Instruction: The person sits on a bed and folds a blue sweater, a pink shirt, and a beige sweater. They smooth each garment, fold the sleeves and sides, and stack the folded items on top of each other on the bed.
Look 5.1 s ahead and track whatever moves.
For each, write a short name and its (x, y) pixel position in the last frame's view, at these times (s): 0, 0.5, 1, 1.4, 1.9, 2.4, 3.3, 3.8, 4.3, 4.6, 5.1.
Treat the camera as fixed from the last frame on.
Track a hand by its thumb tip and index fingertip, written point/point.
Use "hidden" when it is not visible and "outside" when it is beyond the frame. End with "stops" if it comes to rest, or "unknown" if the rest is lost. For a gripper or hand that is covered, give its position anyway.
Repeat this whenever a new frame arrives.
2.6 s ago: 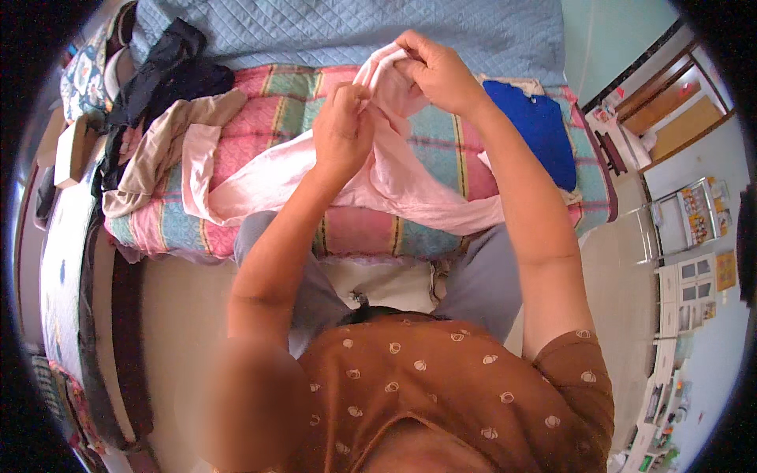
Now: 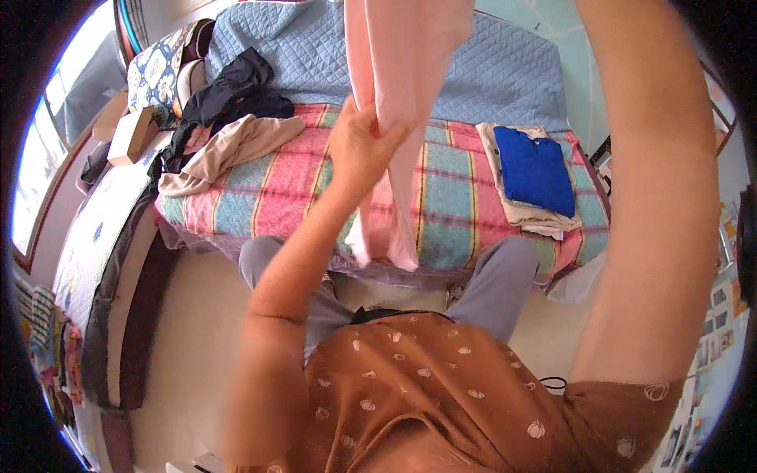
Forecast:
light pink pants: (400, 83) (417, 123) (402, 126) (367, 197) (380, 187) (384, 189) (377, 187) (363, 185) (367, 186) (353, 183) (348, 184)
left hand: (407, 129)/(394, 114) (397, 222)/(398, 217) (242, 174)/(245, 170) (217, 163)/(218, 163) (350, 199)/(346, 193) (382, 215)/(386, 207) (400, 238)/(408, 223) (386, 219)/(386, 203) (250, 171)/(256, 170) (230, 171)/(229, 165) (228, 178)/(226, 174)

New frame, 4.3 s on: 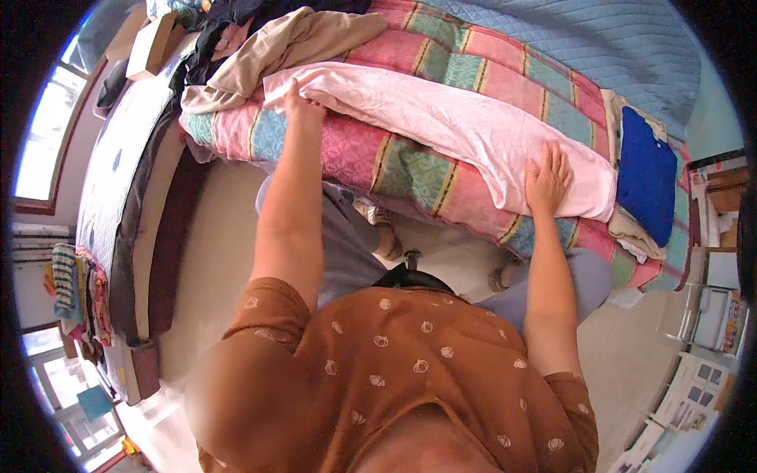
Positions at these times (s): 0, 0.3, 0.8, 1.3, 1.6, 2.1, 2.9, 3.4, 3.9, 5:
light pink pants: (464, 124) (447, 118) (440, 118) (442, 117) (444, 118) (444, 119) (470, 132) (467, 129) (488, 135) (494, 146)
left hand: (300, 78)/(308, 76) (270, 79)/(270, 70) (268, 89)/(265, 84) (326, 110)/(329, 98) (334, 108)/(336, 100) (329, 97)/(326, 92) (325, 104)/(305, 79) (363, 117)/(351, 88) (383, 117)/(372, 91) (467, 99)/(477, 91)
right hand: (533, 162)/(549, 144) (531, 161)/(547, 142) (534, 163)/(549, 144) (534, 162)/(547, 142) (534, 162)/(547, 142) (532, 154)/(547, 139) (563, 157)/(580, 144) (512, 174)/(531, 160) (521, 196)/(525, 182) (591, 157)/(600, 159)

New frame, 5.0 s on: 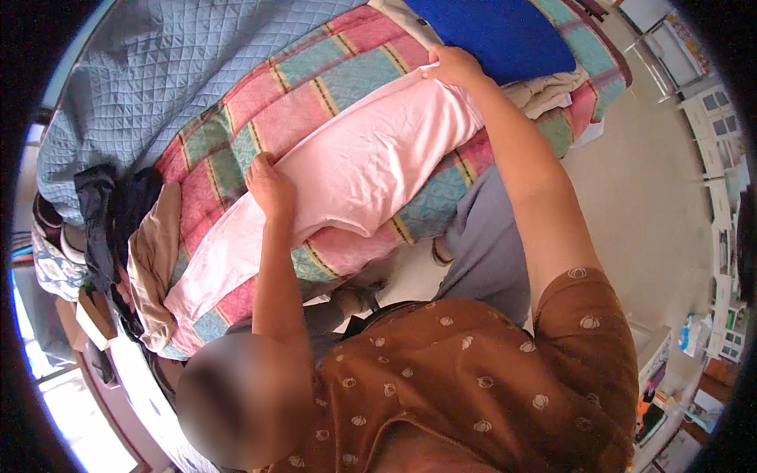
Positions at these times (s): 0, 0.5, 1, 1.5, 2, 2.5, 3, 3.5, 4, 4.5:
light pink pants: (331, 175) (330, 171) (318, 179) (322, 176) (302, 195) (288, 205) (281, 208) (278, 205) (277, 210) (272, 220)
left hand: (273, 169)/(271, 155) (342, 161)/(317, 132) (384, 207)/(368, 164) (372, 225)/(368, 212) (382, 226)/(370, 210) (301, 228)/(269, 205) (183, 278)/(172, 298) (186, 291)/(186, 295) (188, 293)/(185, 290) (165, 294)/(166, 292)
right hand: (425, 71)/(436, 61) (421, 96)/(421, 69) (406, 119)/(404, 88) (469, 112)/(477, 113) (445, 120)/(458, 90) (384, 156)/(376, 119) (378, 160)/(368, 127) (256, 225)/(245, 211) (229, 214)/(226, 205) (231, 286)/(208, 260)

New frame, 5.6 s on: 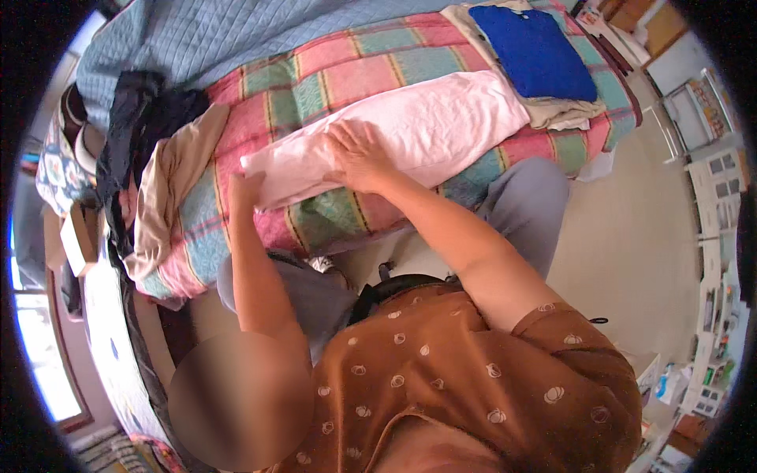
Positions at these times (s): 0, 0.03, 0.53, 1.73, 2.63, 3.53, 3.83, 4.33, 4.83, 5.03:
light pink pants: (396, 132) (407, 129) (450, 125) (458, 115) (448, 120) (451, 121) (454, 119) (450, 120) stops
left hand: (264, 169)/(253, 172) (268, 168)/(257, 170) (371, 75)/(367, 69) (439, 140)/(431, 110) (430, 202)/(426, 164) (401, 151)/(396, 150) (402, 151)/(398, 150) (443, 155)/(427, 118) (397, 123)/(383, 123) (395, 123)/(391, 117)
right hand: (332, 171)/(334, 130) (334, 171)/(337, 130) (380, 101)/(380, 72) (425, 131)/(427, 100) (458, 131)/(463, 103) (440, 155)/(441, 151) (456, 171)/(456, 167) (470, 113)/(480, 87) (490, 96)/(506, 95) (491, 91)/(483, 100)

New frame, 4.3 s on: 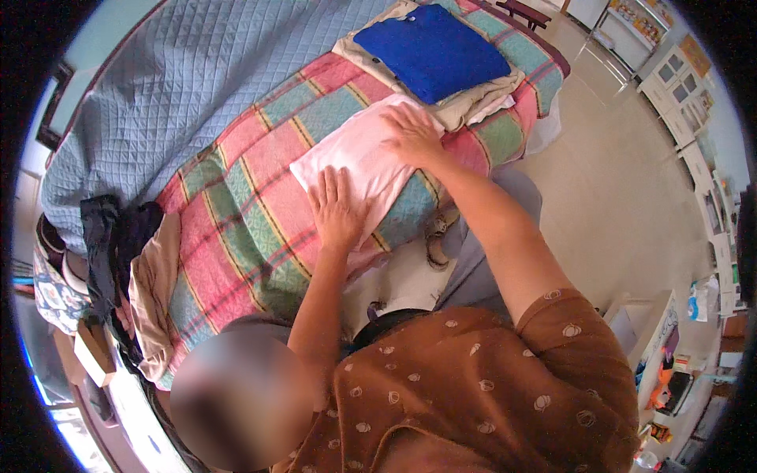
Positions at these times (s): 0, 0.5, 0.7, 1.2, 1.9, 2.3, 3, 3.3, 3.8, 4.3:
light pink pants: (364, 160) (367, 161) (369, 158) (393, 75) (437, 43) (435, 44) (438, 47) (434, 22) (434, 45) (416, 39)
left hand: (369, 197)/(340, 169) (321, 180)/(312, 183) (318, 182)/(315, 175) (316, 70)/(310, 58) (423, 67)/(406, 44) (372, 44)/(358, 53) (384, 44)/(379, 46) outside (442, 46)/(431, 29) (462, 121)/(454, 84)
right hand: (384, 142)/(383, 113) (399, 116)/(417, 105) (395, 112)/(395, 122) (449, 62)/(444, 51) (463, 58)/(468, 45) (489, 45)/(495, 49) (487, 37)/(495, 32) (490, 21)/(498, 16) (476, 58)/(499, 54) (450, 60)/(454, 45)

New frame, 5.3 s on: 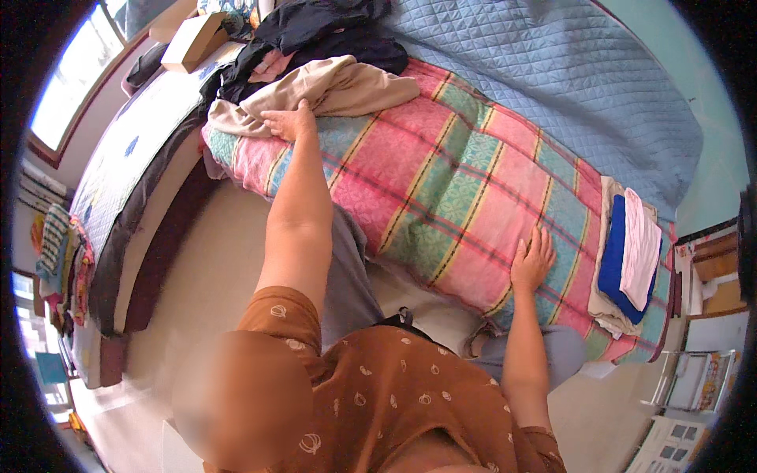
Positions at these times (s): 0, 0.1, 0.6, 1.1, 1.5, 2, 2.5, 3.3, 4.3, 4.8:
beige sweater: (317, 91) (316, 88) (382, 150) (436, 190) (489, 232) (491, 231) (489, 228) (498, 237) (539, 280) (542, 348)
left hand: (306, 102)/(263, 116) (296, 105)/(272, 116) (452, 195)/(452, 182) (461, 283)/(467, 275) (446, 171)/(444, 168) (450, 172)/(454, 185) (473, 176)/(483, 192) (477, 192)/(481, 195) (401, 105)/(399, 106) (301, 44)/(306, 23)
right hand: (523, 241)/(538, 227) (524, 242)/(538, 228) (523, 231)/(535, 223) (493, 223)/(489, 215) (582, 224)/(585, 216) (489, 217)/(492, 207) (526, 214)/(518, 200) (529, 212)/(554, 189) (640, 297)/(655, 298) (710, 347)/(718, 340)

